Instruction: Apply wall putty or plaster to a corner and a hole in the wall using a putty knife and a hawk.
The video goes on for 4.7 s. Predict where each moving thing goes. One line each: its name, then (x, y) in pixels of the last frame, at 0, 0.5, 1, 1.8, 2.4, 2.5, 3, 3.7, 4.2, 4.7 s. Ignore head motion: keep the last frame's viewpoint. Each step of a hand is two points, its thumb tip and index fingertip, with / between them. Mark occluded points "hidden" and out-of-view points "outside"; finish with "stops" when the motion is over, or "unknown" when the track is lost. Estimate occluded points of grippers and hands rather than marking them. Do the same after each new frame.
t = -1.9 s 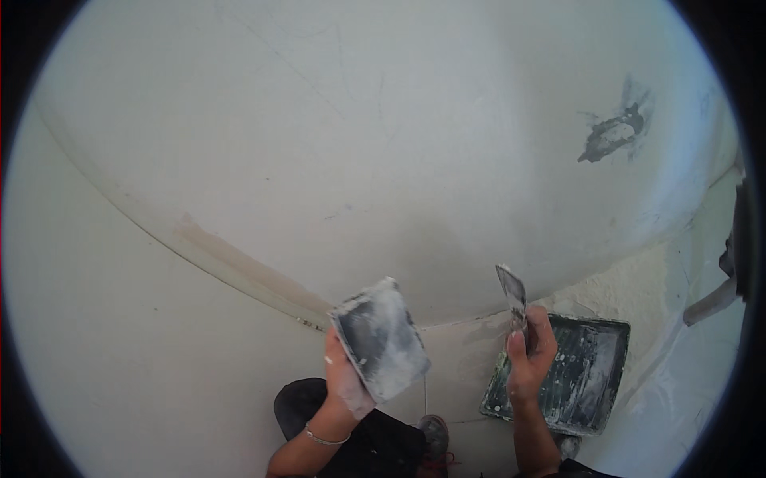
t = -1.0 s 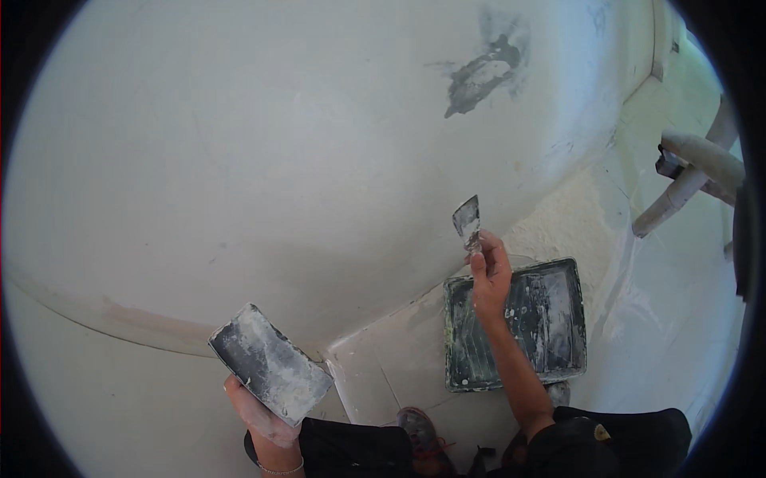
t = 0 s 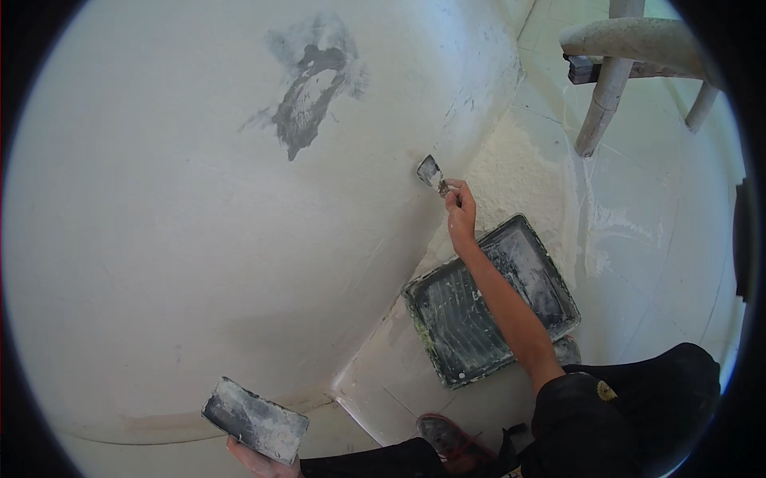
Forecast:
rectangular plastering trowel (hawk): (255, 421) (256, 419) (257, 420) (259, 418) (253, 422) (246, 431) (327, 395) (470, 306) (502, 293) (495, 288)
putty knife: (436, 179) (438, 175) (441, 186) (436, 185) (338, 257) (289, 274) (454, 206) (546, 326) (540, 309) (532, 331)
dark green paint tray: (492, 300) (492, 300) (492, 300) (492, 300) (492, 300) (492, 300) (492, 300) (495, 304) (506, 272) (506, 272)
left hand: (275, 428)/(229, 421) (278, 428)/(228, 425) (274, 425)/(226, 417) (282, 433)/(231, 421) (221, 434)/(241, 395) (222, 433)/(240, 396) (295, 403)/(310, 368) (458, 287)/(468, 280) (487, 280)/(494, 273) (482, 280)/(487, 269)
right hand: (447, 193)/(446, 183) (447, 190)/(445, 184) (448, 200)/(447, 195) (447, 199)/(445, 193) (361, 276)/(338, 278) (330, 283)/(311, 286) (485, 212)/(487, 227) (554, 340)/(549, 335) (564, 328)/(554, 311) (559, 358)/(539, 333)

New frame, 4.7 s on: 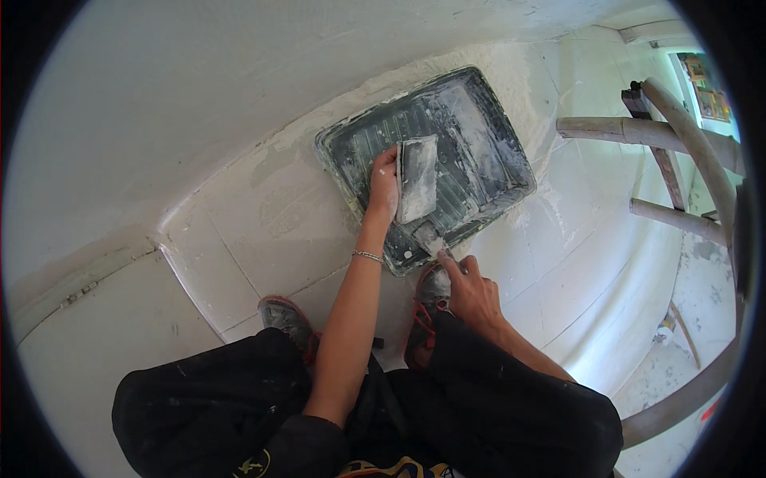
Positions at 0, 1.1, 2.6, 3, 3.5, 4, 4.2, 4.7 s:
rectangular plastering trowel (hawk): (416, 178) (419, 180) (419, 178) (420, 178) (393, 156) (408, 155) (399, 161) (387, 174)
putty knife: (434, 246) (442, 245) (446, 250) (498, 266) (468, 233) (437, 210) (456, 195) (426, 175)
left hand: (404, 160)/(418, 151) (409, 154)/(415, 162) (407, 155)/(412, 160) (407, 157)/(415, 159) (361, 141)/(396, 129) (381, 133)/(409, 119) (368, 131)/(402, 114) (343, 138)/(383, 119)
right hand: (456, 290)/(444, 253) (463, 258)/(455, 267) (466, 292)/(456, 265) (508, 295)/(500, 279) (490, 265)/(475, 251) (468, 242)/(455, 221) (486, 233)/(460, 216) (466, 227)/(435, 210)

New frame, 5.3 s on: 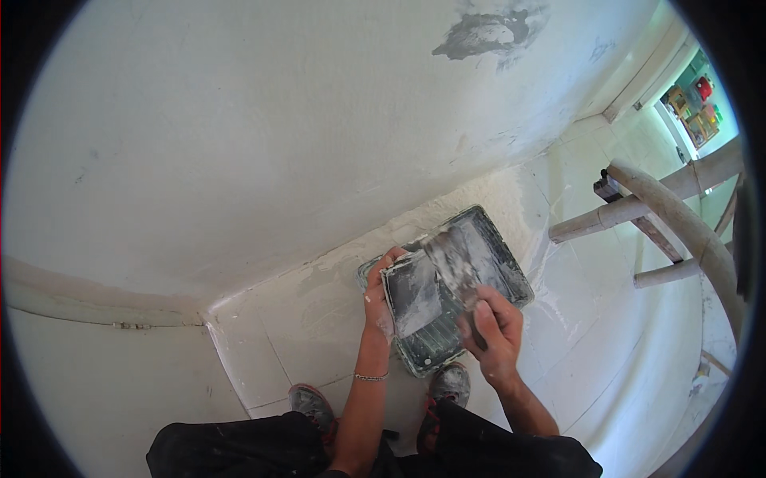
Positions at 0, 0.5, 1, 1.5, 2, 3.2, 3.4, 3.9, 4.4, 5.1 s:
rectangular plastering trowel (hawk): (413, 292) (402, 286) (405, 286) (407, 293) (407, 301) (401, 286) (399, 287) (406, 278) (396, 279) (406, 276)
putty knife: (460, 274) (479, 298) (447, 299) (476, 279) (456, 297) (448, 307) (427, 336) (468, 301) (446, 314) (474, 284)
left hand: (392, 258)/(404, 270) (387, 275)/(402, 274) (403, 272)/(406, 269) (411, 259)/(408, 266) (411, 264)/(405, 278) (391, 249)/(398, 265) (385, 253)/(395, 268) (391, 275)/(406, 260) stops
right hand: (483, 303)/(463, 295) (510, 317)/(488, 311) (475, 325)/(466, 312) (503, 302)/(490, 291) (475, 324)/(476, 304) (477, 330)/(470, 309) (457, 352)/(450, 332) (481, 325)/(466, 324) (457, 341)/(451, 338) (487, 310)/(473, 312)

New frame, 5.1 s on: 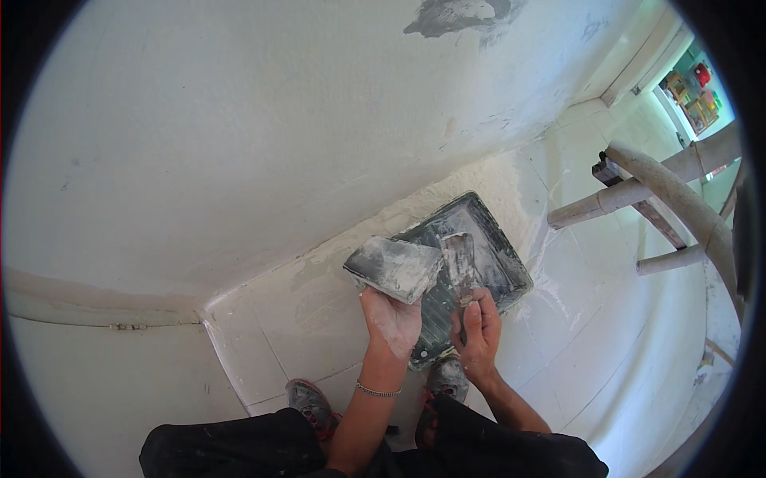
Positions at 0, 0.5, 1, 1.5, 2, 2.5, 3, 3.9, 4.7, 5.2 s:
rectangular plastering trowel (hawk): (393, 268) (388, 261) (373, 268) (371, 271) (368, 274) (370, 275) (382, 266) (420, 285) (415, 285) (420, 293)
putty knife: (463, 275) (431, 317) (450, 298) (449, 311) (436, 328) (430, 338) (492, 309) (486, 378) (467, 310) (463, 280)
left hand: (379, 268)/(391, 251) (374, 266)/(392, 248) (349, 267)/(371, 248) (334, 271)/(361, 247) (324, 280)/(353, 250) (330, 274)/(342, 244) (354, 250)/(364, 235) (403, 267)/(417, 259) (374, 277)/(411, 256) (384, 279)/(414, 259)
right hand: (477, 302)/(463, 304) (447, 343)/(444, 336) (468, 327)/(469, 315) (467, 339)/(469, 327) (455, 353)/(455, 340) (451, 360)/(451, 347) (501, 341)/(484, 338) (504, 397)/(494, 379) (491, 336)/(485, 327) (491, 308)/(482, 298)

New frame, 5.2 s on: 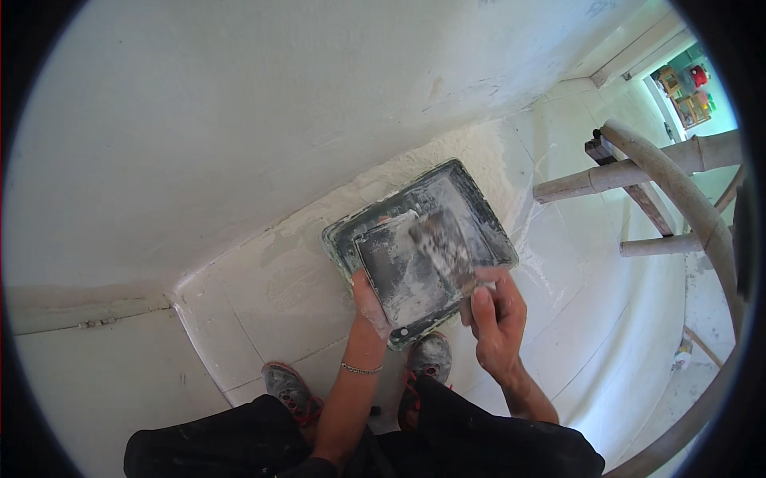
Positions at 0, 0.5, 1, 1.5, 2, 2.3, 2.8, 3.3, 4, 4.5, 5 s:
rectangular plastering trowel (hawk): (400, 269) (399, 278) (388, 286) (383, 294) (389, 300) (398, 310) (388, 299) (373, 256) (388, 266) (399, 264) (407, 252)
putty knife: (450, 257) (487, 236) (442, 315) (435, 290) (454, 282) (458, 288) (443, 297) (457, 324) (466, 357) (485, 323) (458, 304)
left hand: (360, 254)/(392, 231) (361, 275)/(406, 242) (333, 271)/(405, 245) (334, 265)/(388, 246) (351, 265)/(405, 274) (359, 262)/(415, 277) (370, 264)/(402, 261) (349, 240)/(374, 235) (368, 246)/(391, 245) (375, 240)/(388, 238) (396, 236)/(408, 225)
right hand: (482, 290)/(471, 278) (505, 279)/(494, 269) (478, 331)/(460, 326) (473, 312)/(455, 306) (493, 308)/(474, 305) (491, 320)/(473, 314) (483, 320)/(475, 307) (468, 340)/(466, 322) (485, 376)/(477, 361) (494, 339)/(486, 330) (475, 329)/(467, 311)

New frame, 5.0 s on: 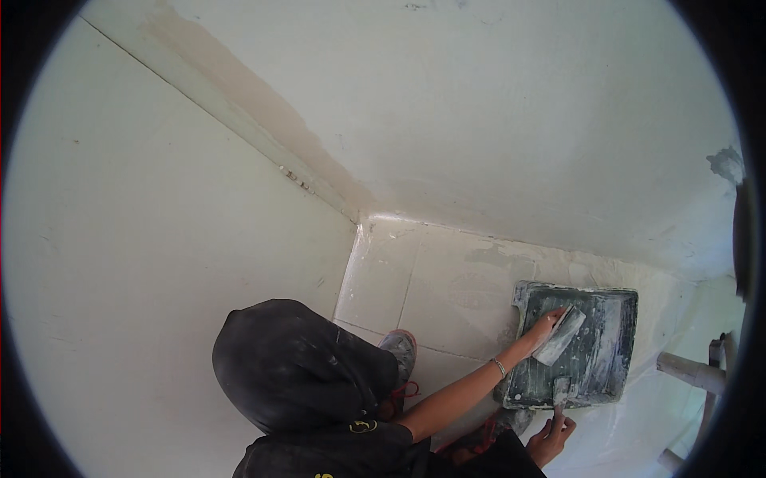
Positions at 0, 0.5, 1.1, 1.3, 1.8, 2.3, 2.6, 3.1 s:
rectangular plastering trowel (hawk): (559, 335) (564, 335) (422, 231) (384, 226) (386, 220) (390, 221) (387, 219) (378, 208)
putty knife: (560, 399) (556, 444) (598, 372) (591, 369) (584, 385) (577, 380) (572, 378) (565, 375)
left hand: (562, 317)/(575, 315) (566, 317)/(578, 315) (392, 232)/(411, 230) (359, 232)/(371, 222) (365, 225)/(375, 217) (367, 226)/(377, 218) (364, 224)/(374, 216) (355, 214)/(370, 208)
right hand: (552, 427)/(561, 409) (574, 432)/(571, 433) (588, 399)/(591, 388) (582, 398)/(583, 386) (575, 412)/(574, 407) (569, 405)/(570, 399) (565, 403)/(565, 397) (557, 399)/(559, 392)

